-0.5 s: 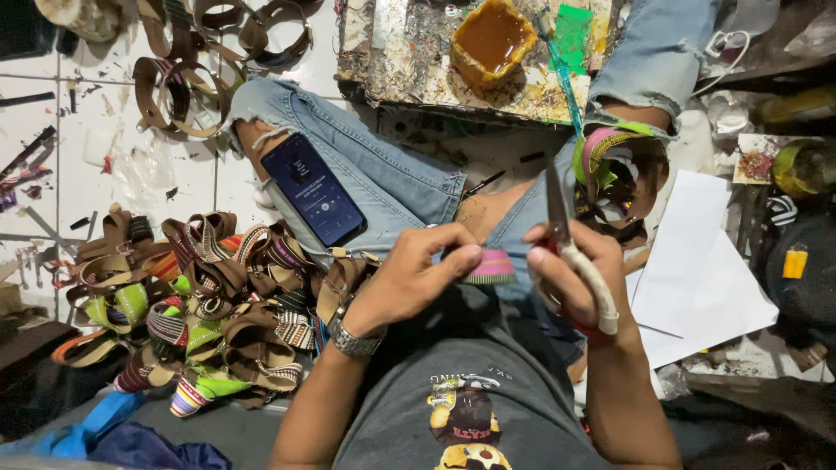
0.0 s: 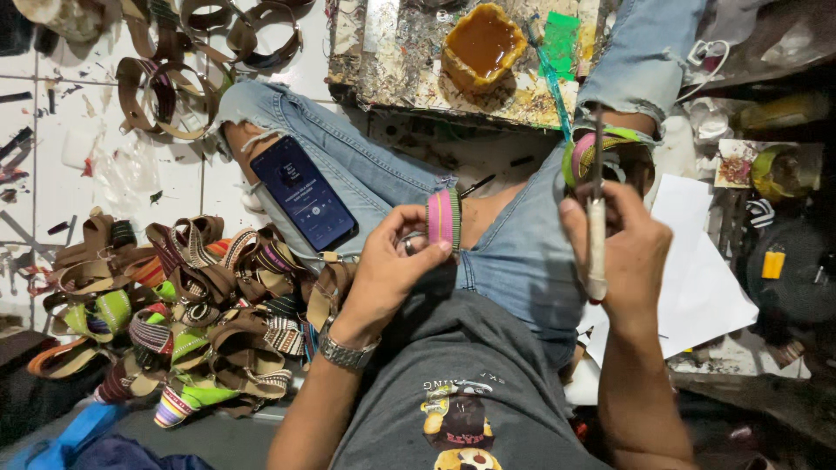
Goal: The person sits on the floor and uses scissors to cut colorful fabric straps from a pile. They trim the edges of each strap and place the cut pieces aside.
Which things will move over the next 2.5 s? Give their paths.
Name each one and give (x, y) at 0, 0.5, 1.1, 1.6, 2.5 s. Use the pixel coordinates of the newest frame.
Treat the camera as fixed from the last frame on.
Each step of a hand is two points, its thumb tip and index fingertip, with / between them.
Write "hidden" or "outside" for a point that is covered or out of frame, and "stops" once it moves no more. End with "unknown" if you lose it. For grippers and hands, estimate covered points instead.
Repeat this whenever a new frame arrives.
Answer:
pink and green striped fabric strap: (443, 219) (452, 226) (442, 222) (425, 214) (439, 222)
scissors with red and white handles: (596, 215) (610, 17) (599, 35) stops
teal toothbrush: (551, 81) (551, 81) (551, 81) (560, 10) (486, 198)
left hand: (448, 245)/(436, 219) (455, 245)/(450, 229) (446, 235)/(442, 230) (432, 237)/(418, 201) (448, 252)/(435, 197)
right hand: (567, 202)/(579, 192) (599, 19)/(634, 4) (574, 48)/(576, 44) (572, 44)/(573, 23) (449, 218)/(453, 225)

